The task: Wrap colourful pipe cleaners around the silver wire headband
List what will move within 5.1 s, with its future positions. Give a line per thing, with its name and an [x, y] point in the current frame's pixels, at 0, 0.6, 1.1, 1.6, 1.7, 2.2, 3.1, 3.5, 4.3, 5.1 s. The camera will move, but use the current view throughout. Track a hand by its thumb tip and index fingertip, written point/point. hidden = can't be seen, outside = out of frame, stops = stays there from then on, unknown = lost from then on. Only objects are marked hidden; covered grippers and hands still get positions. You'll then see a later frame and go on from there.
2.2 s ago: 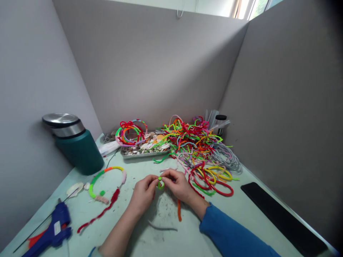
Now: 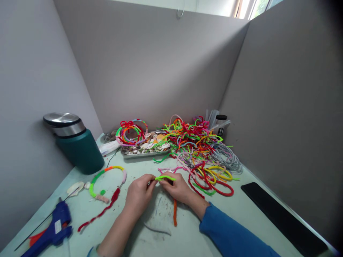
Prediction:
neon green pipe cleaner: [164, 177] [152, 172] [153, 171] [155, 172] [155, 173] [158, 179] [158, 187] [158, 187] [154, 177] [153, 171]

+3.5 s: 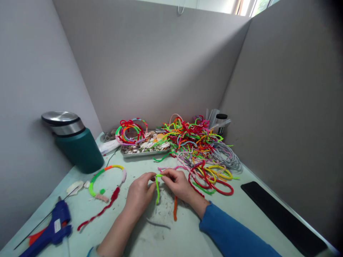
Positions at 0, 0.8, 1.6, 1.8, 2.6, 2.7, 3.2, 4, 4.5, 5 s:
neon green pipe cleaner: [158, 186] [154, 176] [153, 170] [154, 169] [158, 176] [158, 176] [157, 185] [160, 184] [153, 176] [150, 176]
left hand: [154, 183]/[158, 177] [158, 178]/[155, 185] [153, 174]/[153, 178] [152, 178]/[157, 172] [154, 177]/[157, 178] [154, 177]/[157, 178] [158, 178]/[158, 182] [155, 182]/[157, 178] [156, 179]/[157, 183] [156, 174]/[153, 187]

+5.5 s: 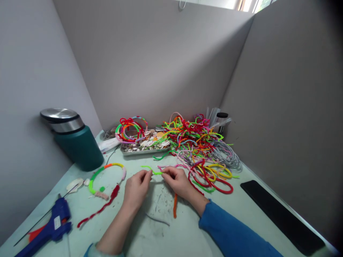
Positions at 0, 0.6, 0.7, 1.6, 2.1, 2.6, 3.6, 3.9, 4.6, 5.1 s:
neon green pipe cleaner: [153, 172] [158, 174] [158, 174] [156, 181] [156, 179] [155, 174] [154, 172] [155, 171] [158, 175] [157, 177]
left hand: [152, 172]/[152, 179] [152, 176]/[156, 174] [153, 176]/[157, 175] [156, 175]/[155, 184] [154, 180]/[157, 179] [156, 176]/[156, 179] [155, 175]/[154, 178] [152, 175]/[155, 175] [152, 177]/[158, 172] [154, 177]/[157, 178]

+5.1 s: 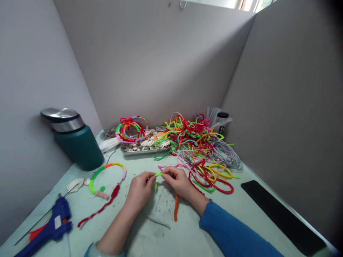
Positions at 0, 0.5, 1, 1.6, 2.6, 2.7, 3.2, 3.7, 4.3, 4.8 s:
silver wire headband partly wrapped in orange and pink: [163, 175] [162, 177] [161, 179] [161, 179] [162, 183] stops
neon green pipe cleaner: [157, 177] [157, 181] [158, 187] [159, 185] [160, 189] [161, 187] [164, 188] [164, 181] [159, 179] [162, 182]
left hand: [155, 176]/[157, 178] [157, 177]/[158, 181] [159, 179]/[158, 184] [159, 178]/[160, 186] [161, 180]/[158, 191] [161, 180]/[159, 192] [162, 189]/[162, 191] [163, 184]/[161, 192] [164, 180]/[160, 193] [162, 179]/[162, 186]
right hand: [163, 175]/[162, 177] [161, 178]/[160, 177] [161, 179]/[159, 180] [162, 178]/[160, 180] [164, 182]/[163, 184] [165, 183]/[163, 185] [167, 184]/[165, 186] stops

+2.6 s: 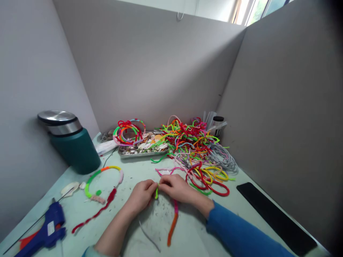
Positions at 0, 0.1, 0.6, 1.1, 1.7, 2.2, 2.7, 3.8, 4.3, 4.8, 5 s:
neon green pipe cleaner: [157, 192] [158, 190] [161, 192] [161, 185] [157, 182] [159, 185] [161, 180] [162, 183] [162, 187] stops
left hand: [158, 183]/[155, 194] [158, 183]/[156, 195] [159, 192]/[159, 194] [160, 187]/[158, 196] [161, 184]/[157, 197] [160, 182]/[159, 189] [157, 184]/[162, 181] [159, 183]/[163, 186] [161, 183]/[162, 191] stops

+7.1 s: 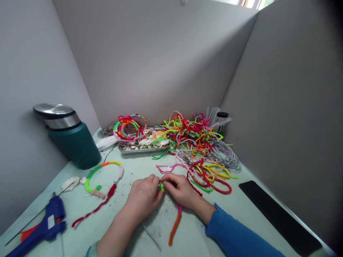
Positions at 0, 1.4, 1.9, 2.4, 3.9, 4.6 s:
left hand: [160, 189]/[159, 185] [160, 177]/[156, 187] [156, 181]/[160, 179] [157, 183]/[162, 181] [160, 185]/[161, 189] [162, 180]/[158, 195]

